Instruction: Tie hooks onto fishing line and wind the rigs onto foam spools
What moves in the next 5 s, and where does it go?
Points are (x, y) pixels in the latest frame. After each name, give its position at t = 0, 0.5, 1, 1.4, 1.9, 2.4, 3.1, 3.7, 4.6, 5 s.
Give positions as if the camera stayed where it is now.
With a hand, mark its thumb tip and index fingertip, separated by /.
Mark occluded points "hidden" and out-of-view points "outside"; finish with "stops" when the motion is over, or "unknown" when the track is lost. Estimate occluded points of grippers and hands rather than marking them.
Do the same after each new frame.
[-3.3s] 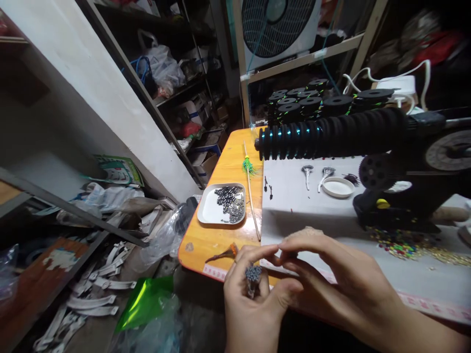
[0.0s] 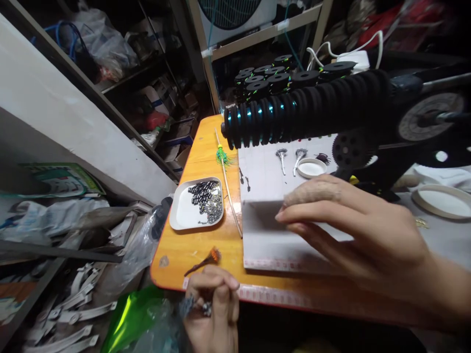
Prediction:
bunch of grey line stoppers: (188, 306) (232, 341) outside outside outside (265, 327) outside (258, 305) (242, 307) (249, 314)
left hand: (221, 284)/(221, 286) (253, 293)/(237, 287) (266, 323)/(247, 326) (267, 327)/(251, 333) (267, 319)/(262, 340) (297, 314)/(310, 308) (285, 310)/(305, 314) (283, 310)/(295, 331) (268, 292)/(278, 304) (270, 293)/(279, 294)
right hand: (297, 227)/(279, 224) (289, 317)/(261, 298) (315, 333)/(295, 352) (319, 329)/(289, 320) (313, 315)/(293, 316) (352, 282)/(343, 295) (325, 317)/(302, 318) (308, 330)/(303, 346) (298, 295)/(287, 307) (290, 283)/(282, 293)

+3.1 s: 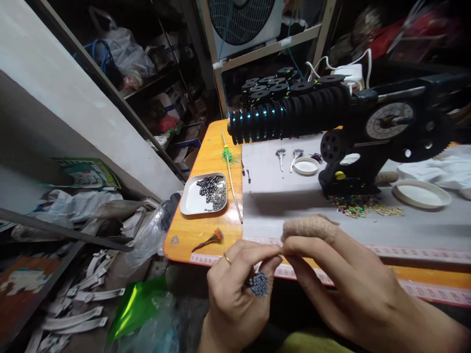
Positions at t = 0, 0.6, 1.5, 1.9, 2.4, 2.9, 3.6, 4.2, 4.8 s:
bunch of grey line stoppers: (258, 283) (250, 252) (238, 250) (243, 256) (218, 238) (223, 234) (205, 234) (210, 229) (209, 229)
left hand: (270, 257)/(282, 252) (269, 257)/(274, 264) (258, 245)/(263, 244) (260, 247)/(264, 240) (249, 239)/(248, 241) (256, 244)/(252, 253) (231, 231)/(232, 241) (233, 227)/(234, 236) (233, 226)/(233, 236)
right hand: (296, 254)/(278, 252) (284, 263)/(277, 266) (277, 237)/(268, 242) (272, 231)/(266, 238) (267, 243)/(257, 242) (270, 251)/(253, 244) (298, 207)/(278, 200) (269, 193)/(264, 203) (266, 170)/(263, 187)

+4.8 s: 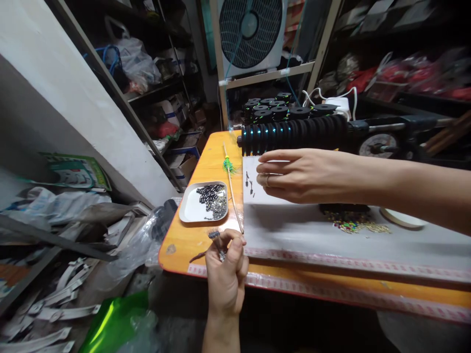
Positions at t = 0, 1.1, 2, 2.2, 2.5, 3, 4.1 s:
bunch of grey line stoppers: (215, 237) (240, 248) (271, 258) (258, 250) (252, 242) (255, 243) (266, 251)
left hand: (241, 235)/(239, 245) (285, 245)/(275, 256) (300, 248)/(310, 259) (300, 246)/(295, 257) (299, 252)/(288, 261) (303, 249)/(292, 258) (308, 245)/(298, 256)
right hand: (274, 182)/(270, 198) (298, 252)/(294, 256) (325, 247)/(323, 253) (320, 252)/(322, 248) (323, 250)/(314, 252) (320, 251)/(310, 257) (316, 240)/(319, 247)

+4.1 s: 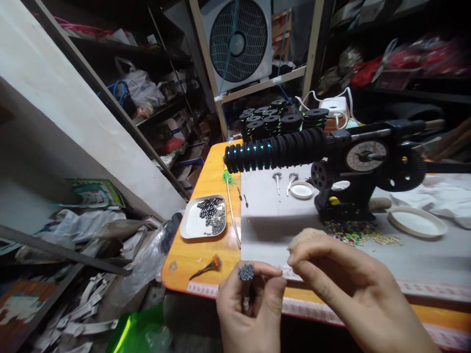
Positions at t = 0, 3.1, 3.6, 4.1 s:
bunch of grey line stoppers: (247, 275) (260, 267) (266, 267) (268, 284)
left hand: (285, 268)/(279, 279) (285, 267)/(289, 277) (290, 270)/(294, 283) (294, 288)/(292, 287)

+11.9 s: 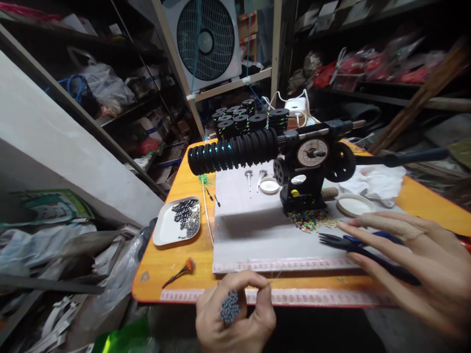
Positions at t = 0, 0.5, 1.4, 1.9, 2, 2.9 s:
bunch of grey line stoppers: (230, 307) (224, 313) (222, 316) (225, 321) (228, 323) (212, 294)
left hand: (248, 276)/(260, 286) (244, 279)/(257, 291) (243, 277)/(252, 286) (244, 280)/(252, 287) (244, 280)/(254, 287) (222, 291)/(239, 276)

